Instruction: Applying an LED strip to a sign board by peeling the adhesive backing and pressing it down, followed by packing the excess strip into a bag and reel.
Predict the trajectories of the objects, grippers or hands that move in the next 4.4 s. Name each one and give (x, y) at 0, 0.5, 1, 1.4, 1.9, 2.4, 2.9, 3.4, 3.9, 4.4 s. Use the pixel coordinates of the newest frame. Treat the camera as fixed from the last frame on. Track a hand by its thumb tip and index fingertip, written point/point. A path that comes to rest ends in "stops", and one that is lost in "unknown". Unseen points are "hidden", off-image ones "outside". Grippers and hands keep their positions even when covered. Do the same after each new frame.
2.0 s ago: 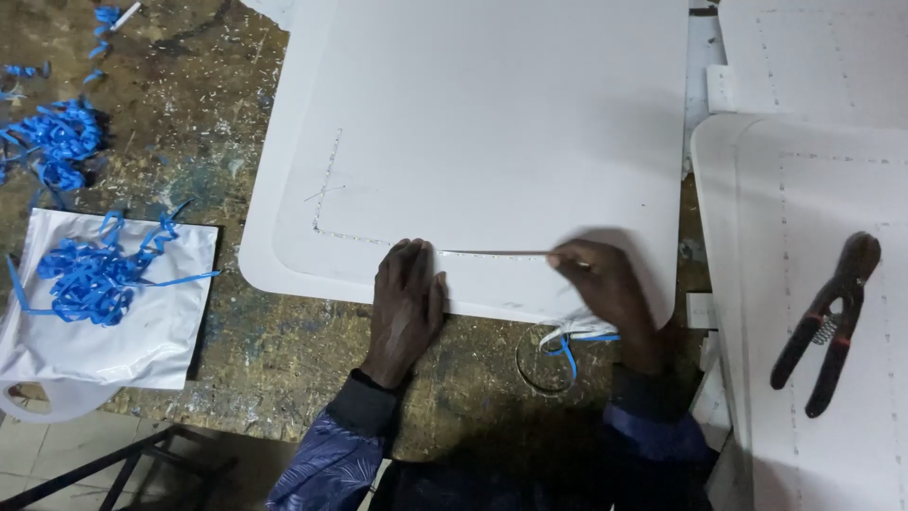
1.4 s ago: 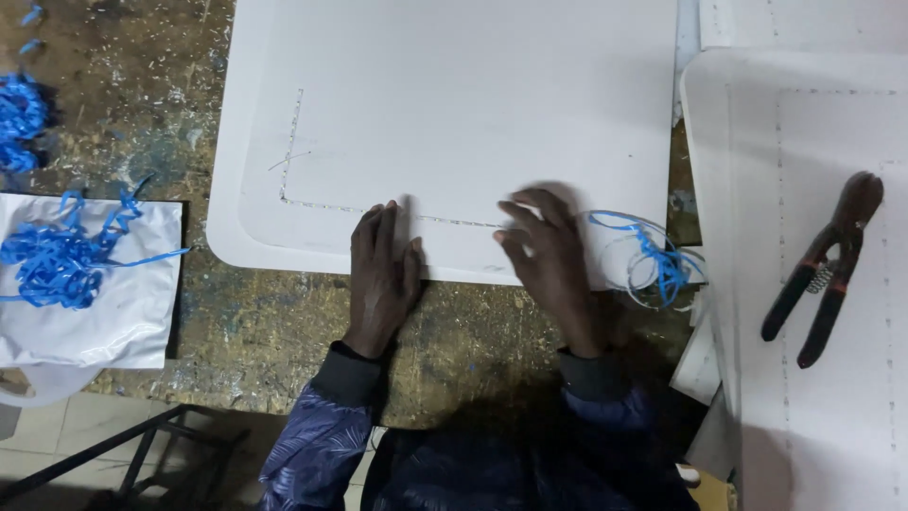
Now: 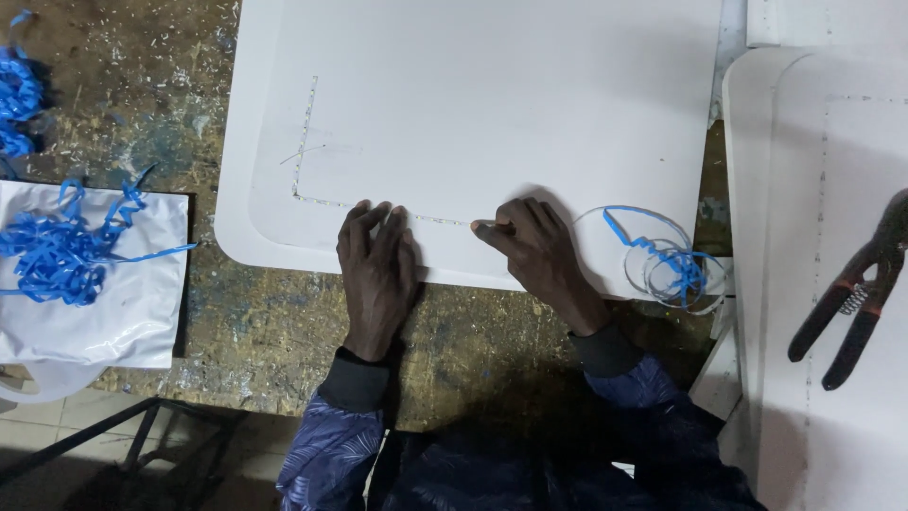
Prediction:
LED strip with blue backing: (465, 223) (466, 222) (486, 225) (491, 220) (474, 218) (467, 220) (465, 221) (468, 226) (472, 228) (495, 226)
left hand: (404, 236)/(402, 210) (453, 245)/(448, 217) (430, 253)/(430, 216) (350, 222)/(325, 195) (350, 222)/(323, 197) (349, 220)/(320, 197) (347, 219)/(321, 197) (347, 218)/(322, 197) (360, 227)/(338, 195) (519, 273)/(493, 225)
right hand: (506, 227)/(483, 238) (508, 230)/(480, 234) (513, 229)/(495, 224) (518, 219)/(516, 219) (510, 233)/(500, 222) (507, 230)/(493, 228) (513, 230)/(494, 233) (515, 228)/(496, 236) stops

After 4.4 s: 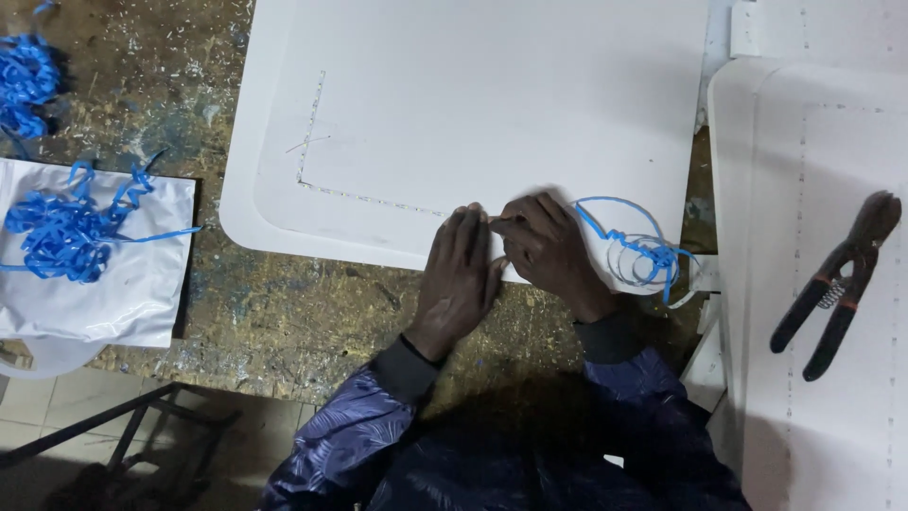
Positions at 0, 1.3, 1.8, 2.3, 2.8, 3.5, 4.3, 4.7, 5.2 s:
LED strip with blue backing: (488, 219) (565, 229) (591, 228) (534, 228) (527, 224) (539, 210) (537, 236) (546, 238) (590, 246)
left hand: (511, 263)/(486, 219) (511, 262)/(486, 220) (497, 255)/(487, 223) (486, 212)/(492, 212) (475, 208)/(488, 206) (466, 231)/(481, 217) (465, 239)/(480, 222) (550, 282)/(536, 238) (546, 293)/(538, 245)
right hand: (504, 228)/(494, 231) (599, 249)/(592, 243) (701, 256)/(693, 240) (558, 236)/(550, 233) (569, 237)/(549, 228) (583, 229)/(555, 229) (571, 241)/(554, 249) (569, 242)/(552, 249) (620, 252)/(623, 245)

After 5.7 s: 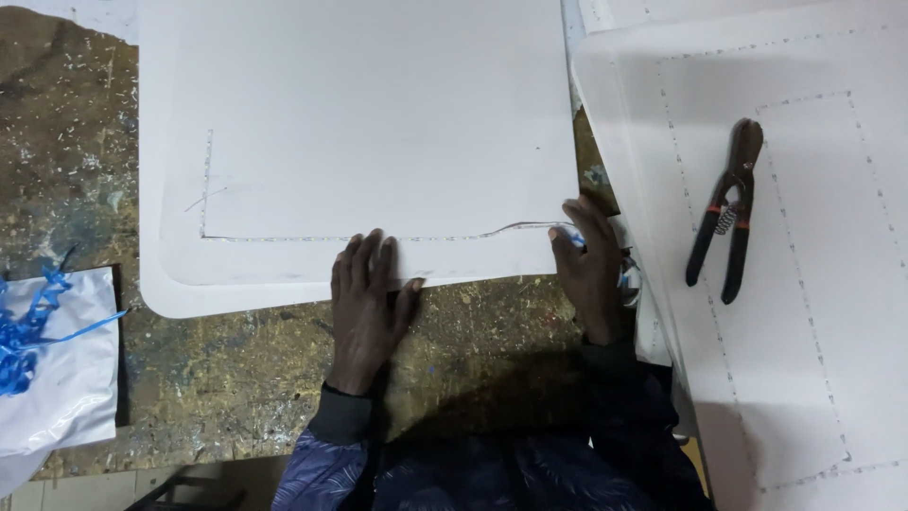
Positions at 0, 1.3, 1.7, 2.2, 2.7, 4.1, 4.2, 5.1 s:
LED strip with blue backing: (511, 226) (492, 256) (462, 257) (463, 260) (462, 262) (516, 262) (516, 262) (526, 263)
white rounded sign board: (369, 125) (353, 132) (357, 107) stops
left hand: (422, 284)/(390, 243) (425, 275)/(423, 265) (413, 275)/(422, 256) (421, 283)/(432, 263) (423, 282)/(433, 263) (495, 287)/(485, 264) (485, 277)/(487, 266) (507, 272)/(507, 272)
right hand: (550, 235)/(561, 212) (588, 237)/(576, 224) (487, 259)/(485, 255) (500, 266)/(486, 266) (501, 266)/(486, 268) (530, 271)/(531, 268) (531, 268)/(531, 267) (541, 267)/(539, 263)

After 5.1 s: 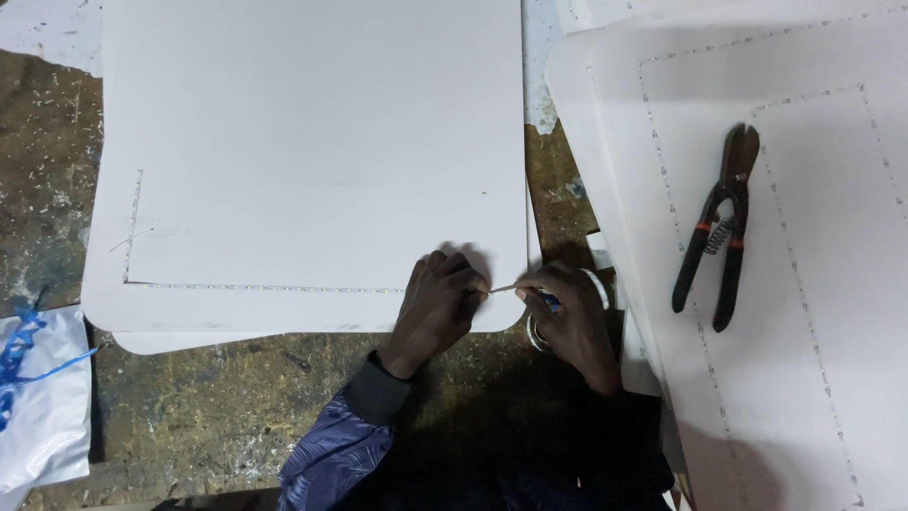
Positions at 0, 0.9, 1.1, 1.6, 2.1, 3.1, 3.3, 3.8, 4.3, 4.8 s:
LED strip with blue backing: (502, 288) (476, 253) (477, 251) (482, 253) (489, 263) (487, 266) (483, 266) (486, 263) (485, 247) (490, 254)
right hand: (516, 293)/(515, 289) (474, 249)/(465, 240) (475, 249)/(465, 236) (475, 250)/(463, 233) (490, 250)/(483, 213) (485, 267)/(482, 264) (480, 266)/(482, 258) (484, 261)/(492, 262) (478, 248)/(482, 230) (485, 252)/(494, 247)

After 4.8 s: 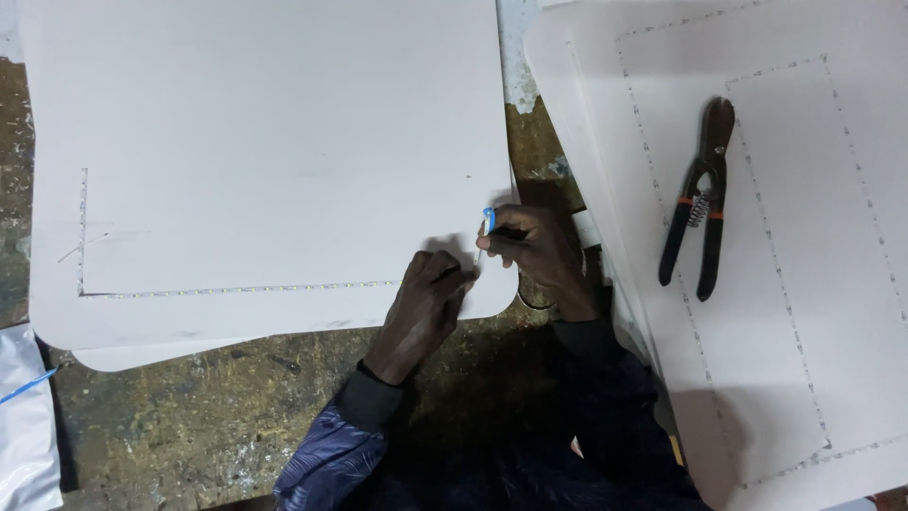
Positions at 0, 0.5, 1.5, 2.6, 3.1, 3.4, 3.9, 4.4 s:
LED strip with blue backing: (481, 244) (477, 237) (475, 233) (483, 233) (479, 216) (468, 214) stops
white rounded sign board: (270, 139) (270, 139) (270, 139) (270, 139) (270, 139) (238, 133) (219, 159) (364, 189)
left hand: (461, 287)/(475, 284) (466, 287)/(477, 285) (469, 286)/(476, 284) (507, 321)/(498, 264) (499, 318)/(491, 280) (480, 315)/(474, 301) (441, 379)/(416, 368) (431, 428)/(427, 446)
right hand: (476, 242)/(484, 236) (472, 235)/(478, 228) (473, 234)/(484, 226) (521, 267)/(511, 242) (513, 254)/(507, 236) (541, 239)/(541, 216) (445, 192)/(438, 169) (536, 263)/(537, 222)

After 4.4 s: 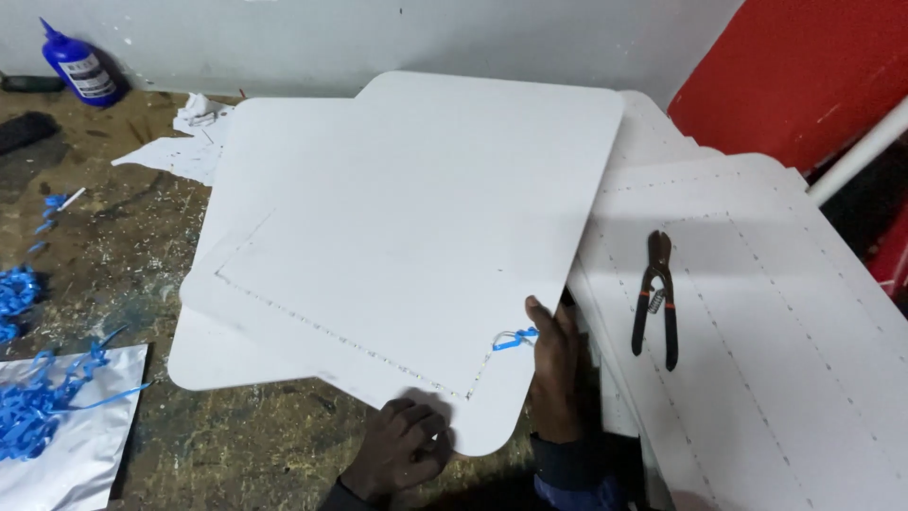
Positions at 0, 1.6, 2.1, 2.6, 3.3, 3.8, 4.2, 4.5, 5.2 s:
LED strip with blue backing: (495, 346) (461, 292) (480, 274) (461, 298) (443, 324) (416, 298) (427, 288) stops
white rounded sign board: (426, 238) (521, 221) (510, 227) stops
left hand: (449, 431)/(444, 442) (331, 304)/(325, 283) (413, 310)/(413, 308) (537, 346)/(551, 336) (347, 297)/(343, 279) (350, 294)/(346, 280) (350, 292)/(347, 278) (344, 292)/(344, 276) (343, 296)/(352, 281)
right hand: (532, 303)/(533, 283) (537, 301)/(532, 306) (537, 278)/(543, 259) (618, 270)/(622, 271) (544, 319)/(534, 278) (447, 324)/(453, 323) (469, 297)/(468, 290) (474, 293)/(467, 292) (476, 299)/(461, 301)

